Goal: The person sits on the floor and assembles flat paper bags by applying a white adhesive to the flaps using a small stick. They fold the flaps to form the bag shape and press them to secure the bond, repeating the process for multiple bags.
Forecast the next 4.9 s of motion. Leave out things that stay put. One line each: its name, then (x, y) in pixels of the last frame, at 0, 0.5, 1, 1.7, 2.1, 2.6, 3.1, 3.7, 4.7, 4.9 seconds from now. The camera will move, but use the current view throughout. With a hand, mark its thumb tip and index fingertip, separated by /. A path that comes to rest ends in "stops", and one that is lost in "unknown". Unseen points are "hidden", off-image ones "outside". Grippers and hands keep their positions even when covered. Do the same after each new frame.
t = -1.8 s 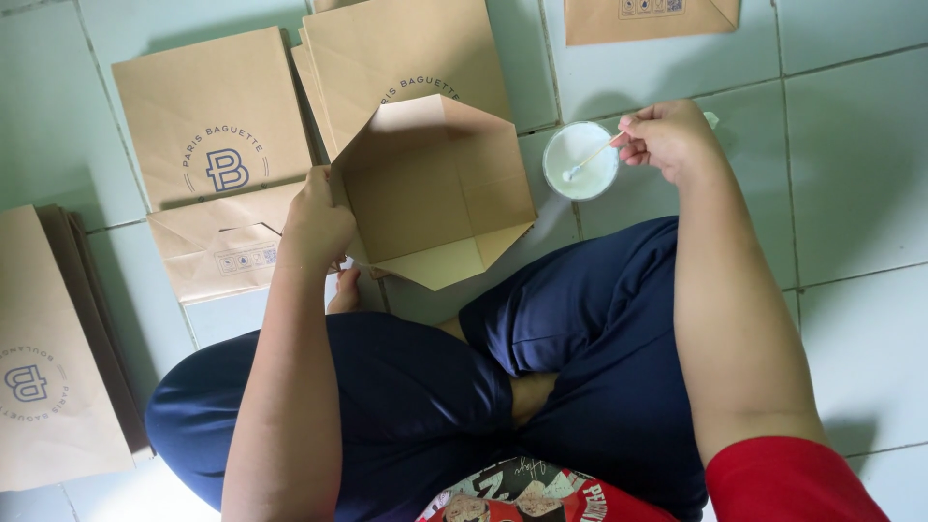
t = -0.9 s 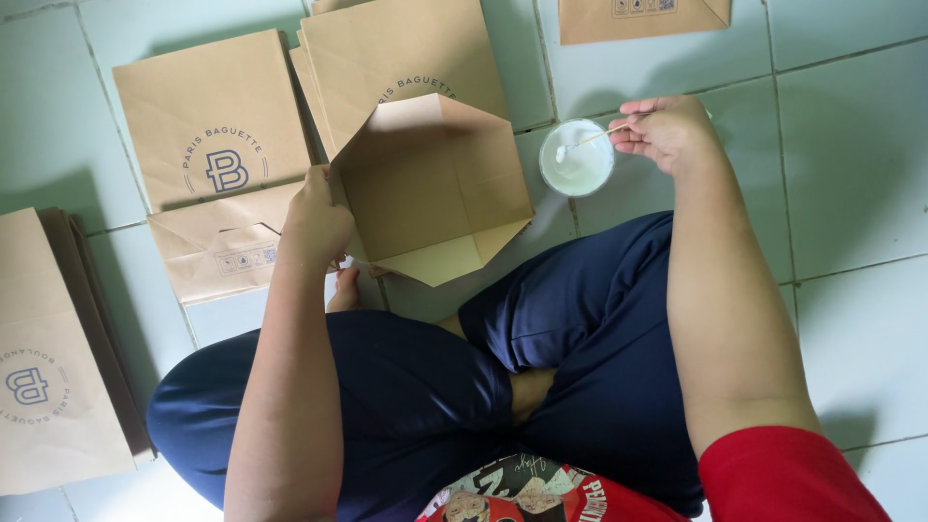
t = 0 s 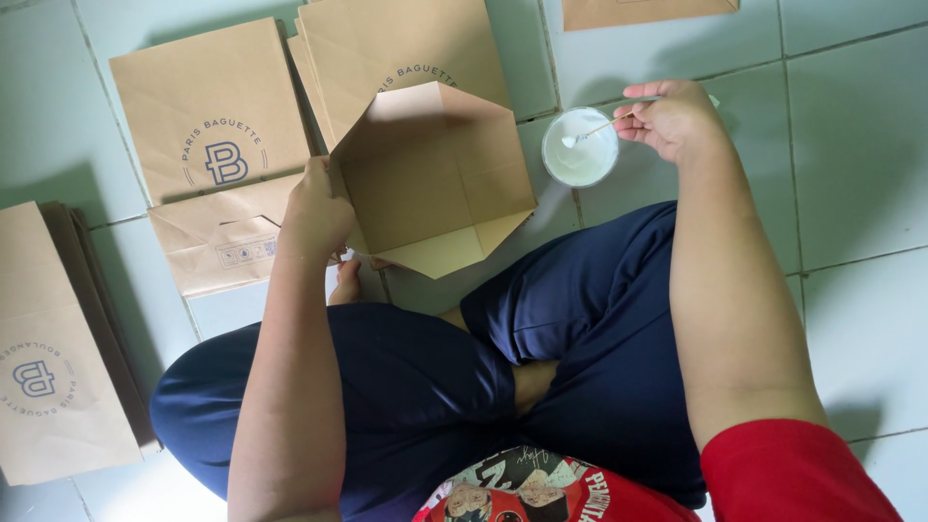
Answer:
thin wooden glue stick: (608, 123) (608, 124) (612, 120) (624, 118) (621, 118) (617, 122) (612, 110) (406, 166) (415, 182) (422, 190)
left hand: (325, 207)/(337, 173) (322, 210)/(336, 173) (324, 211)/(337, 175) (322, 217)/(333, 178) (320, 216)/(331, 178) (319, 217)/(331, 177) (331, 189)/(333, 179) (344, 152)/(350, 162) (363, 142)/(368, 159) (362, 143)/(369, 163)
right hand: (637, 112)/(626, 97) (640, 113)/(626, 97) (638, 106)/(628, 94) (647, 95)/(637, 94) (655, 107)/(640, 93) (645, 101)/(637, 98) (635, 84)/(632, 84) (417, 154)/(428, 153) (430, 152)/(435, 153) (428, 155)/(437, 154)

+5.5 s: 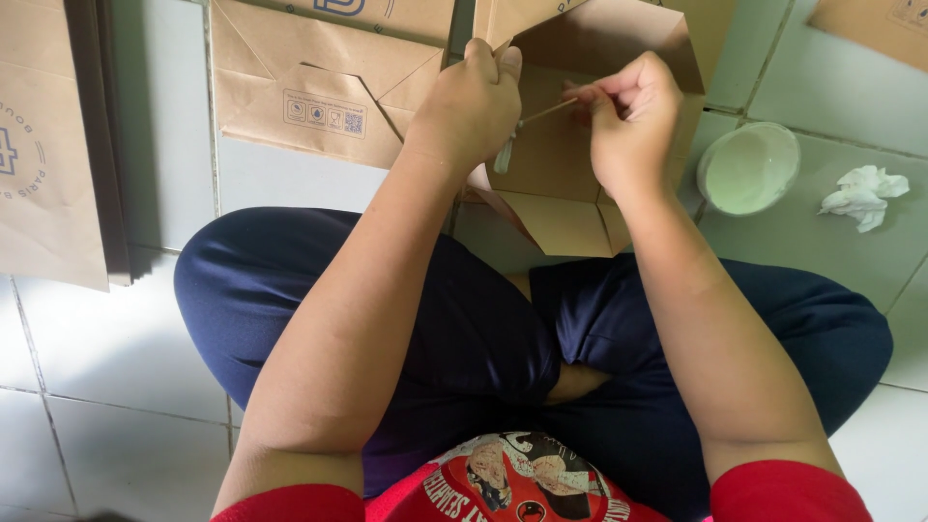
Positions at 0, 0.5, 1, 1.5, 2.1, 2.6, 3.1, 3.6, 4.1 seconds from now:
thin wooden glue stick: (551, 110) (551, 104) (535, 134) (558, 95) (548, 117) (568, 87) (544, 134) (561, 92) (536, 142)
right hand: (591, 86)/(603, 94) (589, 90)/(599, 99) (557, 112)/(579, 117) (598, 87)/(615, 104) (583, 105)/(597, 111) (613, 78)/(632, 93) (576, 105)/(593, 107) (601, 82)/(621, 96) (557, 119)/(579, 119)

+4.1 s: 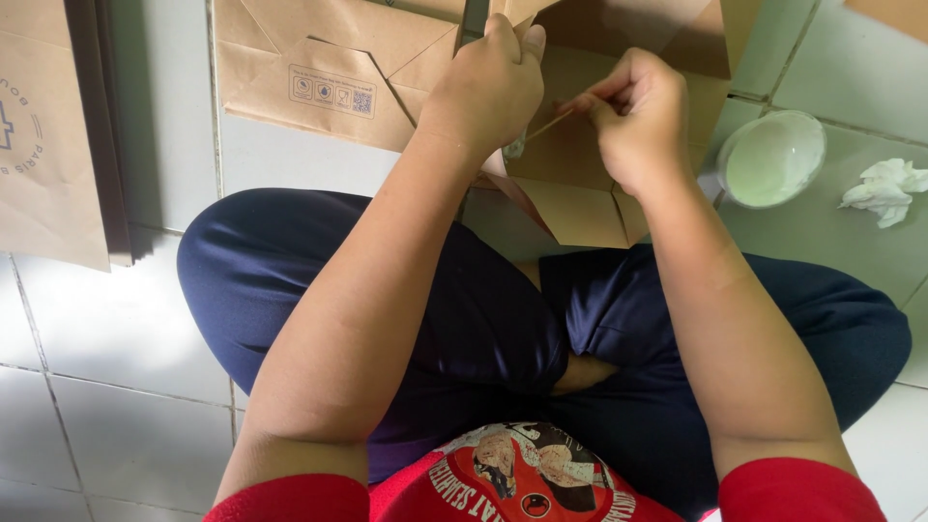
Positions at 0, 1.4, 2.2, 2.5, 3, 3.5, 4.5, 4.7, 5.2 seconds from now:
thin wooden glue stick: (551, 123) (822, 160) (856, 165) (854, 164) (902, 147) (704, 101) (672, 106) (660, 120) (650, 139)
brown paper bag with open bottom flaps: (593, 115) (614, 121) (610, 121) (611, 119) (627, 124) (634, 129) (623, 123) stops
left hand: (532, 28)/(510, 51) (531, 40)/(509, 85) (528, 40)/(505, 81) (527, 39)/(505, 81) (545, 43)/(520, 85) (550, 44)/(526, 57) (546, 40)/(528, 67) stops
right hand: (574, 99)/(598, 100) (857, 146)/(874, 158) (891, 174)/(908, 142) (892, 162)/(902, 142) outside (764, 76)/(766, 85) (734, 81)/(734, 85) (715, 85)/(717, 88) (682, 98)/(693, 98)

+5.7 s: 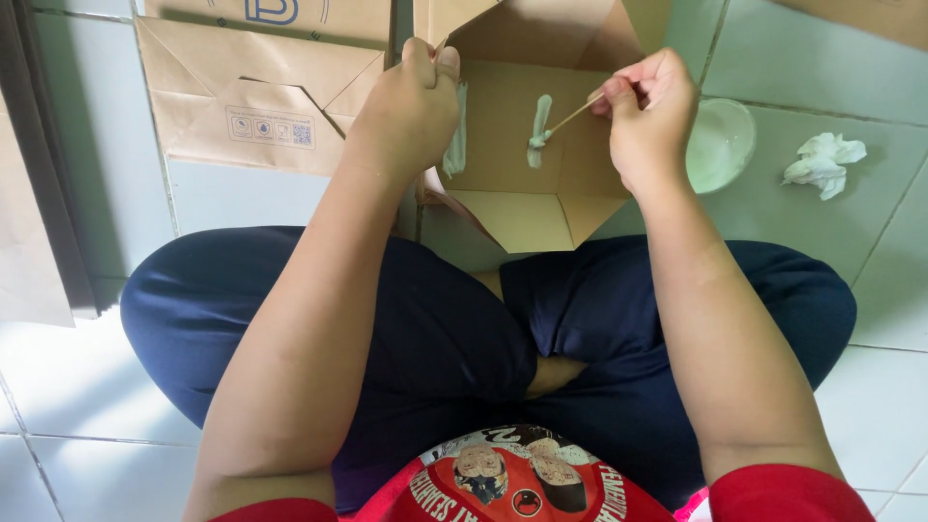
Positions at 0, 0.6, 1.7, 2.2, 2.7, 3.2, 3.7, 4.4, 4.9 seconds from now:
thin wooden glue stick: (574, 115) (584, 90) (573, 119) (585, 95) (580, 120) (559, 97) (552, 134) (557, 132) (566, 85)
right hand: (618, 80)/(621, 80) (641, 72)/(645, 76) (616, 80)/(626, 84) (640, 71)/(653, 80) (620, 74)/(631, 82) (581, 97)/(608, 114) (568, 119)/(601, 132) (579, 106)/(606, 121) (589, 90)/(620, 119)

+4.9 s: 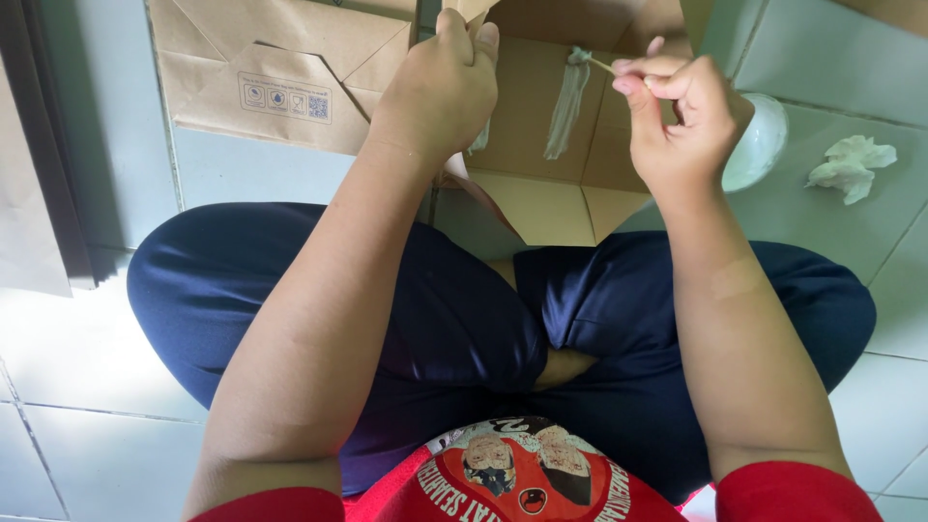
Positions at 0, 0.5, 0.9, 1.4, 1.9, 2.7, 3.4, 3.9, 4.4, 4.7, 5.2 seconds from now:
thin wooden glue stick: (603, 65) (609, 85) (594, 135) (591, 153) (590, 114) (604, 94) (602, 82) (613, 92) (811, 91) (821, 128) (819, 134)
brown paper bag with open bottom flaps: (566, 106) (569, 106) (567, 106) (570, 107) (566, 108) (568, 108) (568, 108) (571, 106) (586, 98) (585, 95) (593, 83)
left hand: (483, 27)/(461, 45) (488, 27)/(465, 47) (486, 25)/(465, 48) (488, 25)/(469, 50) (489, 30)/(464, 48) (493, 31)/(452, 19) (494, 29)/(459, 29) (496, 29)/(453, 14) (507, 18)/(477, 32) (509, 5)/(487, 22) (513, 7)/(486, 14)
right hand: (627, 72)/(657, 104) (633, 83)/(663, 112) (620, 112)/(652, 137) (606, 127)/(643, 147) (604, 109)/(644, 136) (630, 94)/(663, 123) (624, 81)/(655, 113) (637, 85)/(666, 116) (855, 70)/(891, 113) (814, 113)/(846, 132) (808, 105)/(820, 80)

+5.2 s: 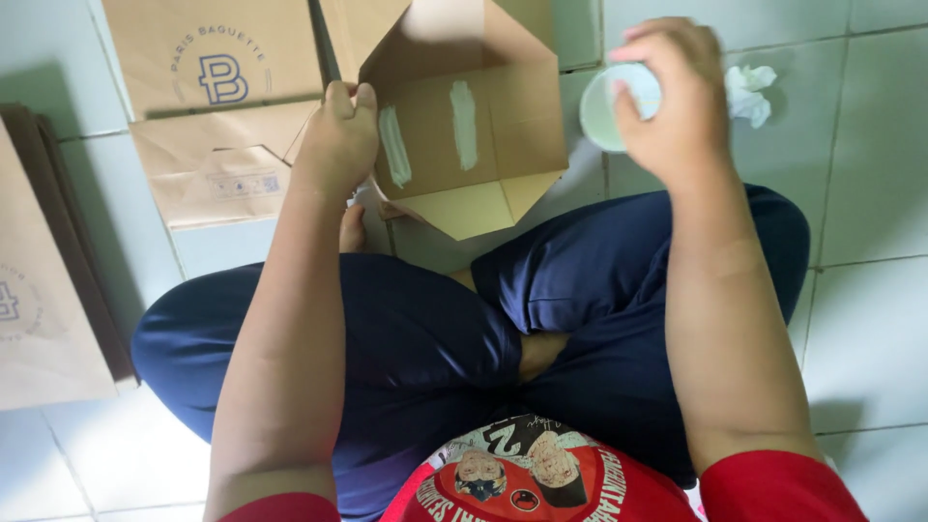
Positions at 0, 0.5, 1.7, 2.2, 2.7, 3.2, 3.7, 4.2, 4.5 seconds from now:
left hand: (360, 86)/(358, 95) (357, 92)/(359, 107) (362, 91)/(364, 107) (357, 89)/(359, 68) (356, 89)/(373, 78) stops
right hand: (619, 82)/(611, 62) (484, 192)/(467, 103) (478, 130)/(470, 71) (459, 185)/(442, 75) (465, 187)/(444, 71) (464, 186)/(447, 66) (462, 186)/(448, 63) (461, 189)/(448, 64) (462, 140)/(470, 37)

